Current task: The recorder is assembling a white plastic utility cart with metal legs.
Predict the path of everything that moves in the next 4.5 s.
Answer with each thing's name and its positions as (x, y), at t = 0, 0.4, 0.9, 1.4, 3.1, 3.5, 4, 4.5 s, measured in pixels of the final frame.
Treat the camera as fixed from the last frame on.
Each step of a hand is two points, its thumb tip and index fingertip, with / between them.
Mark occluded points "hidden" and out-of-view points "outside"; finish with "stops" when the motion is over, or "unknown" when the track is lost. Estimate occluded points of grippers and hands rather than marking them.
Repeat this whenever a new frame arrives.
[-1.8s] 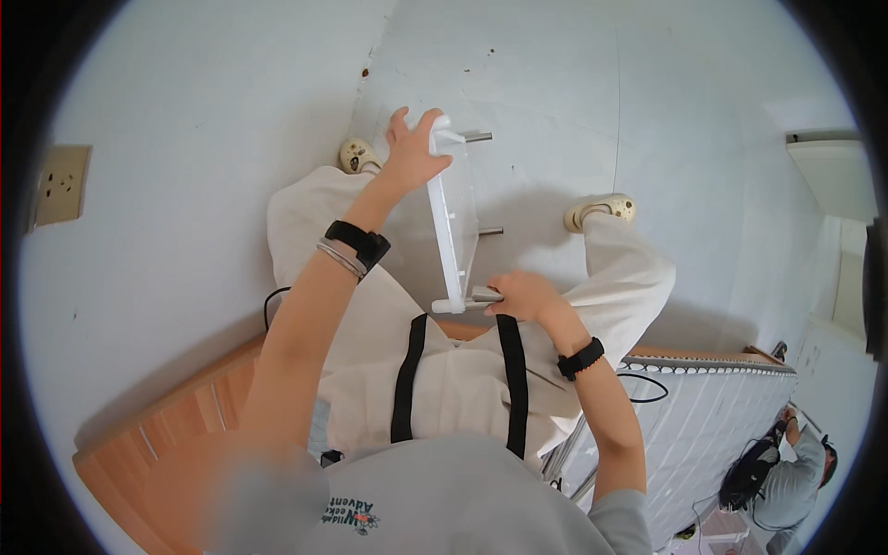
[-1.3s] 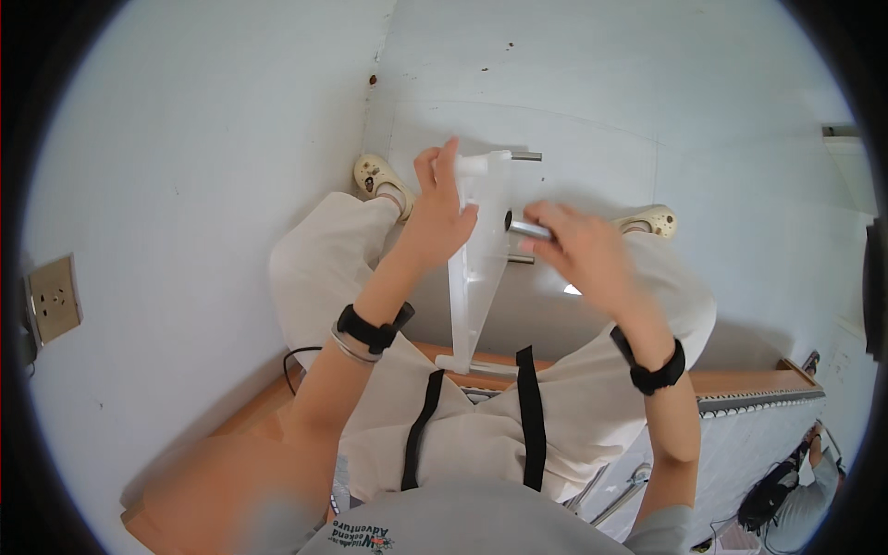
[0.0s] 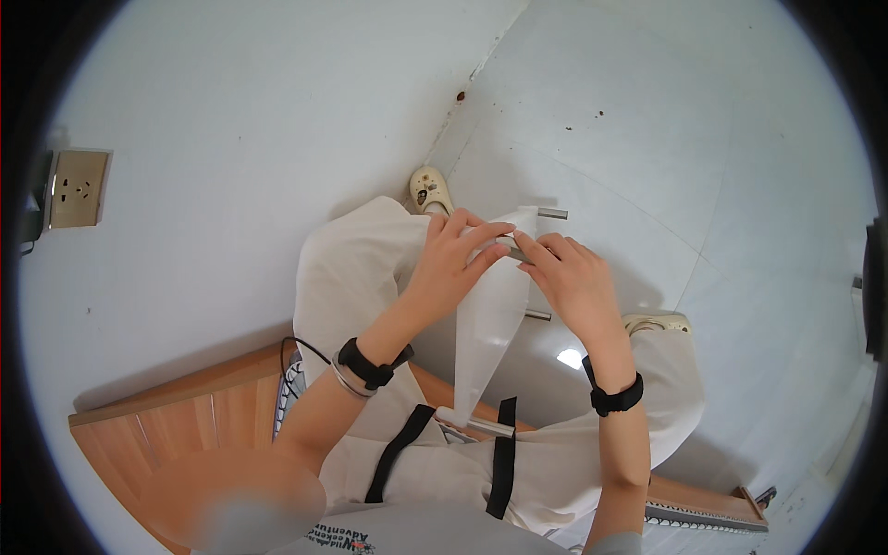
metal tube leg with caster wheel: (524, 255) (529, 255) (542, 258) (567, 273) (567, 292) (563, 289) (565, 280) (560, 268)
left hand: (502, 252)/(506, 231) (509, 254)/(513, 238) (510, 263)/(512, 236) (513, 269)/(471, 204) (501, 272)/(503, 247) (500, 277)/(504, 251) (502, 282)/(505, 252) (503, 265)/(501, 244)
right hand: (530, 268)/(525, 238) (538, 274)/(532, 241) (554, 275)/(560, 251) (568, 285)/(579, 262) (553, 296)/(569, 285) (554, 293)/(567, 273) (554, 284)/(563, 258) (543, 272)/(567, 265)

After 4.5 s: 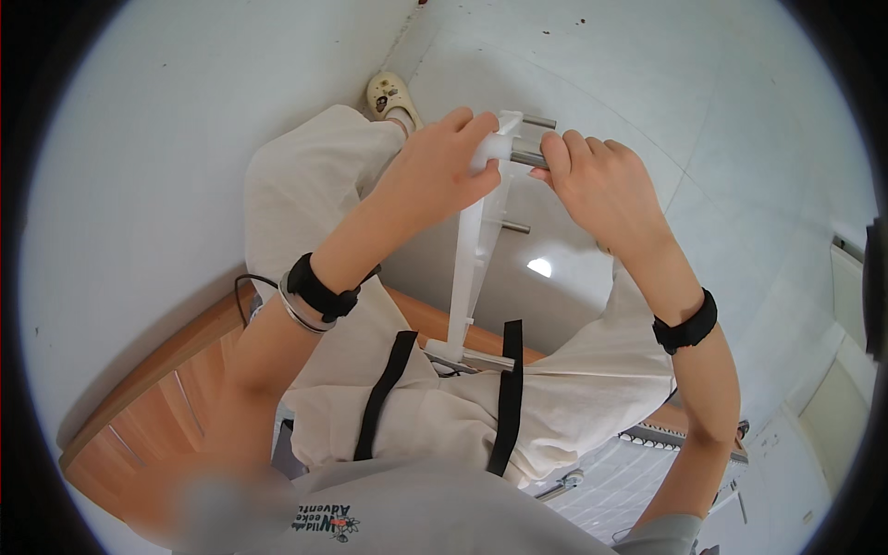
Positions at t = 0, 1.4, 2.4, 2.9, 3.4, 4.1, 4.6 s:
white plastic cart shelf with metal legs: (479, 229) (481, 230) (476, 234) (480, 231) (476, 228) (470, 167) (464, 169)
metal tube leg with caster wheel: (562, 166) (567, 164) (571, 170) (576, 171) (571, 172) (571, 204) (567, 205)
left hand: (491, 162)/(489, 137) (495, 164)/(488, 137) (488, 174)/(486, 145) (499, 175)/(493, 146) (487, 181)/(493, 142) (482, 244)/(475, 190) (487, 251)/(480, 187)
right hand: (540, 171)/(571, 163) (549, 165)/(565, 162) (480, 191)/(531, 160) (541, 185)/(546, 155) (543, 168)/(550, 167) (545, 195)/(546, 207) (542, 203)/(538, 210)

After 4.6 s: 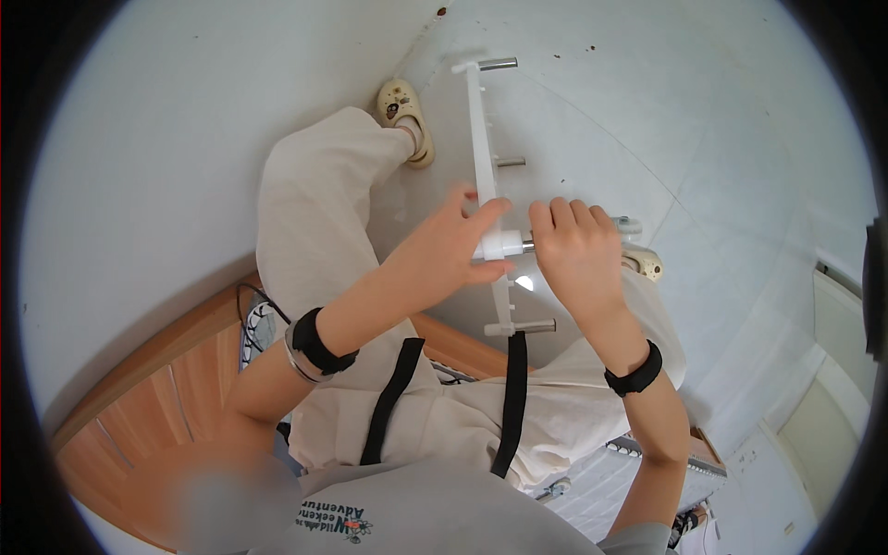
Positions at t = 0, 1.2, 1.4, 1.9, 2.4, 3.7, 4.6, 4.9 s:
white plastic cart shelf with metal legs: (488, 191) (490, 176) (465, 205) (453, 243) (459, 229) (463, 289) (458, 281) (452, 286)
metal tube leg with caster wheel: (580, 233) (581, 182) (549, 192) (560, 241) (568, 246) (542, 261) (532, 269) (529, 269)
left hand: (504, 271)/(502, 210) (507, 227)/(506, 182) (483, 245)/(475, 205) (512, 284)/(502, 244) (517, 276)/(513, 241) (496, 288)/(475, 247) (459, 243)/(452, 235) (450, 240)/(440, 254)
right hand: (556, 229)/(554, 236) (557, 179)/(557, 180) (531, 194)/(526, 198) (535, 235)/(539, 242) (540, 241)/(546, 243) (512, 262)/(518, 260) (501, 261)/(503, 263) (497, 263)/(500, 265)

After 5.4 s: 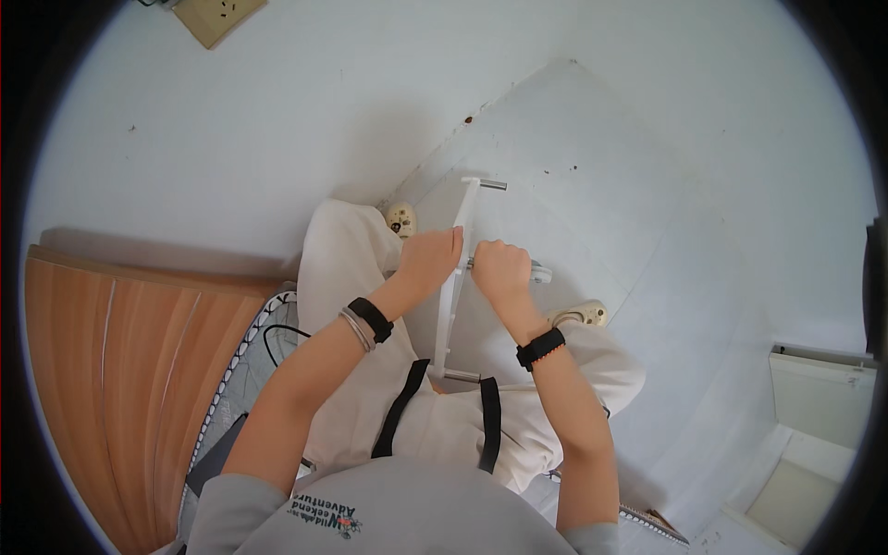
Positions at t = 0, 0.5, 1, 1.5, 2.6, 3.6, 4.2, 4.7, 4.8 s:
white plastic cart shelf with metal legs: (454, 276) (459, 278) (445, 274) (450, 269) (439, 272) (440, 276) (435, 274) (442, 276) (445, 277)
metal tube leg with caster wheel: (506, 268) (513, 272) (502, 260) (505, 240) (495, 251) (494, 251) (485, 249) (492, 246) (495, 246)
left hand: (459, 232)/(449, 249) (468, 239)/(459, 257) (454, 224)/(442, 238) (452, 216)/(442, 237) (439, 213)/(435, 230) (435, 226)/(433, 236) (427, 223)/(430, 227) (442, 250)/(439, 237) (449, 262)/(441, 241)
right hand: (487, 260)/(488, 262) (494, 271)/(496, 271) (482, 248)/(483, 253) (485, 239)/(485, 239) (475, 242)/(476, 245) (470, 249)/(474, 250) (463, 239)/(465, 246) (473, 247)/(471, 248) (474, 251)/(472, 251)

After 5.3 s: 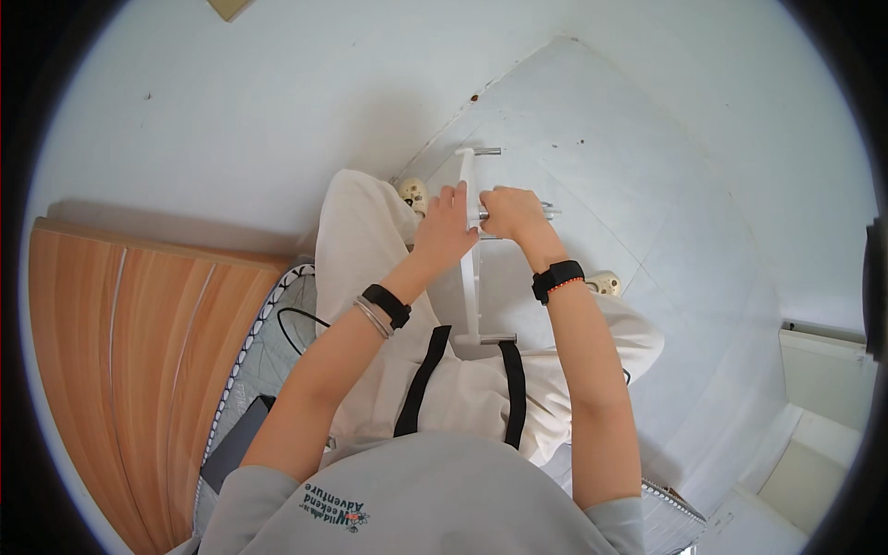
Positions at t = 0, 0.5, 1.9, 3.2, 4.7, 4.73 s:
metal tube leg with caster wheel: (518, 212) (512, 214) (507, 206) (518, 232) (502, 220) (502, 220)
left hand: (473, 230)/(462, 190) (467, 235)/(453, 195) (462, 225)/(452, 196) (473, 248)/(464, 226) (465, 233)/(450, 200) (463, 233)/(449, 199)
right hand: (490, 221)/(490, 207) (491, 221)/(491, 219) (482, 207)/(483, 211) (494, 233)/(498, 230) (476, 226)/(478, 224) (474, 225)/(476, 223)

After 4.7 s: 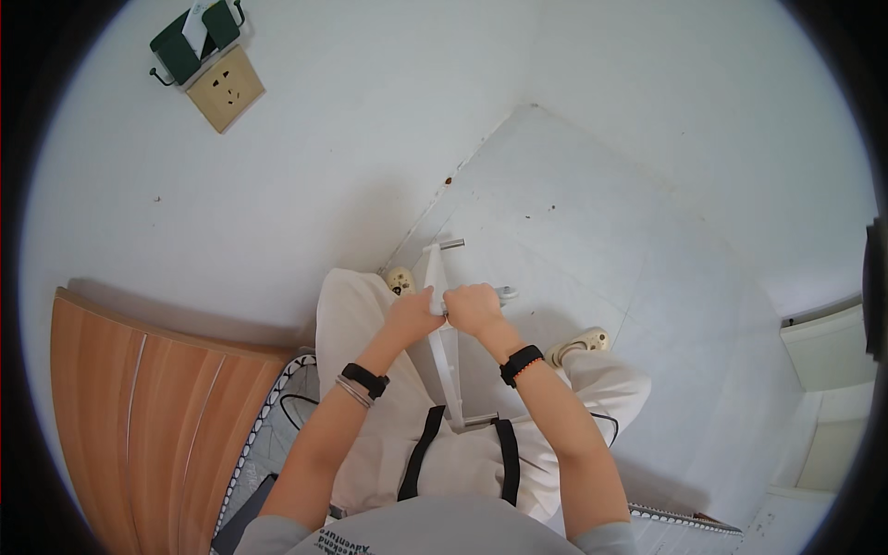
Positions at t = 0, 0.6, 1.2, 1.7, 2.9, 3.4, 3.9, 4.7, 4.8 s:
white plastic cart shelf with metal legs: (440, 330) (438, 330) (444, 335) (445, 336) (452, 325) (455, 320) (443, 316) (448, 311) (448, 310)
metal tube leg with caster wheel: (479, 302) (477, 301) (486, 306) (488, 307) (518, 341) (518, 326) (504, 322) stops
left hand: (444, 319)/(429, 289) (444, 320)/(427, 289) (448, 321)/(437, 286) (450, 324)/(439, 291) (464, 361)/(444, 362) (465, 344)/(448, 346) (454, 342)/(434, 345) (454, 334)/(438, 333) (451, 333)/(438, 333)
right hand: (454, 310)/(455, 308) (453, 311)/(455, 306) (462, 313)/(467, 308) (467, 307)/(469, 307) (500, 354)/(503, 351) (498, 333)/(501, 335) (483, 333)/(488, 331) (488, 336)/(489, 336) (485, 329)/(488, 330)

